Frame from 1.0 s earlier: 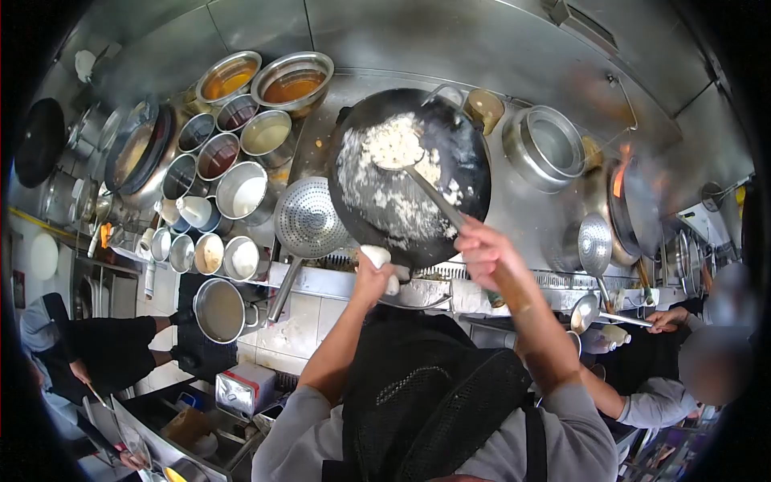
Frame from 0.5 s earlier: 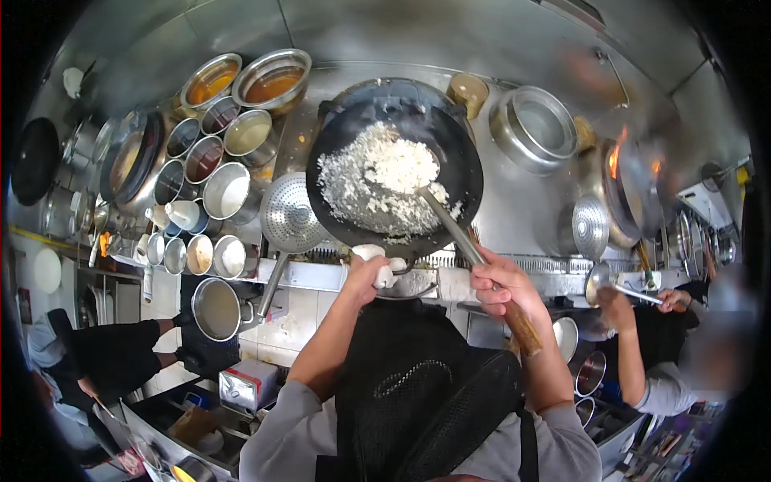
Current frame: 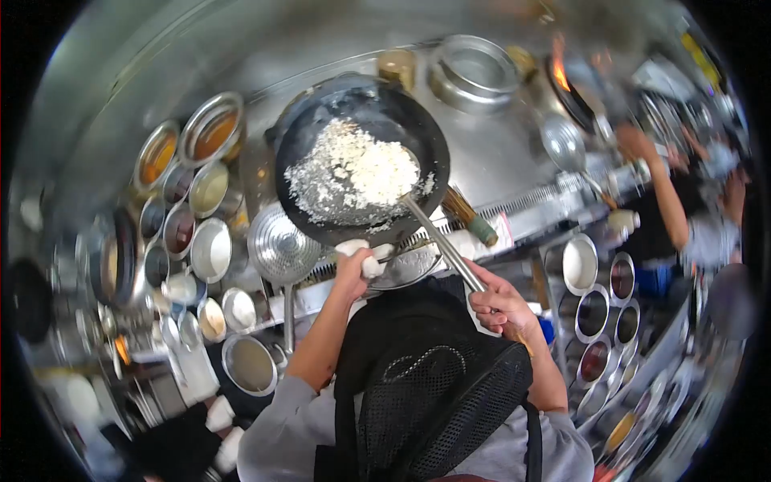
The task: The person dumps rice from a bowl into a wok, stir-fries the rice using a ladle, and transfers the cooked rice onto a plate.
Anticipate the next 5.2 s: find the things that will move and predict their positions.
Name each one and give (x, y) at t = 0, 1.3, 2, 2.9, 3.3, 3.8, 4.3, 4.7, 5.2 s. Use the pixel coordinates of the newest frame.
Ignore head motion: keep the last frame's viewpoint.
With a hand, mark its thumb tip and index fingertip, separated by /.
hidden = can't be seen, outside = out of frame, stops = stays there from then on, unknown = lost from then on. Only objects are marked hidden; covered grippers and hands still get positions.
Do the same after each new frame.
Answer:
black wok: (363, 166) (445, 319) (434, 311) (485, 356) (508, 426) outside outside outside outside
long steel ladle: (434, 234) outside (308, 394) (362, 371) (327, 456) outside outside outside outside
white cloth: (364, 255) (325, 200) (340, 209) (379, 229) (397, 291) (406, 393) (392, 418) (405, 414) (404, 426)
cooked rice: (365, 171) (456, 313) (450, 311) (486, 342) (440, 413) outside outside outside outside
left hand: (369, 251)/(364, 243) (328, 208)/(344, 210) (341, 215)/(362, 218) (380, 241)/(415, 241) (392, 304)/(434, 303) (406, 407)/(452, 398) (396, 427)/(431, 419) (408, 423)/(439, 416) (405, 435)/(444, 426)
right hand: (476, 300)/(464, 263) (265, 450)/outside (230, 310)/(232, 352) (298, 332)/(326, 381) (225, 414)/(254, 446) outside outside outside outside

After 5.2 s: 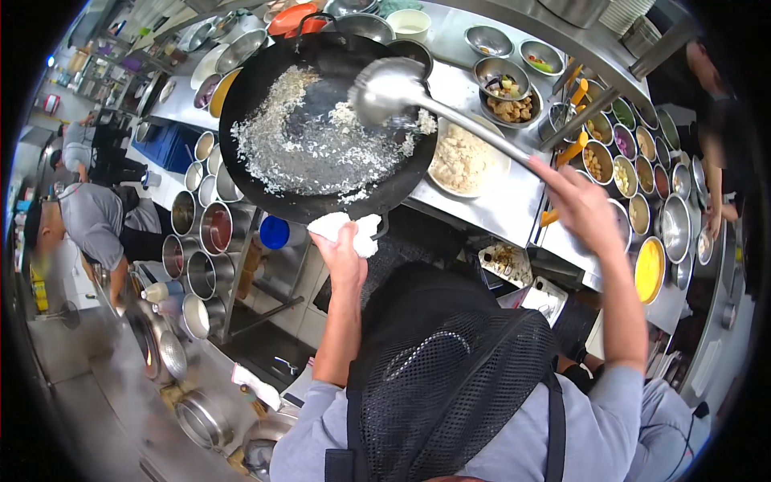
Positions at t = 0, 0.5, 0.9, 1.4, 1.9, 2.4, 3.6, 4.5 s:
black wok: (328, 128) (324, 127) (332, 133) (326, 135) (326, 133) (320, 124) (311, 148) (226, 425)
long steel ladle: (472, 127) (445, 137) (403, 105) (471, 148) (487, 154) (459, 176) (539, 162) (224, 375)
white cloth: (347, 230) (343, 231) (351, 241) (346, 244) (340, 248) (338, 240) (324, 254) (285, 445)
left hand: (350, 225)/(328, 214) (346, 226)/(326, 214) (356, 235)/(334, 221) (348, 238)/(330, 226) (343, 242)/(324, 227) (340, 235)/(321, 220) (330, 252)/(308, 239) (283, 448)/(277, 447)
right hand: (553, 193)/(531, 160) (515, 227)/(509, 186) (464, 171)/(452, 130) (551, 186)/(519, 159) (568, 196)/(539, 171) (520, 231)/(509, 198) (613, 223)/(593, 198) (265, 378)/(250, 366)

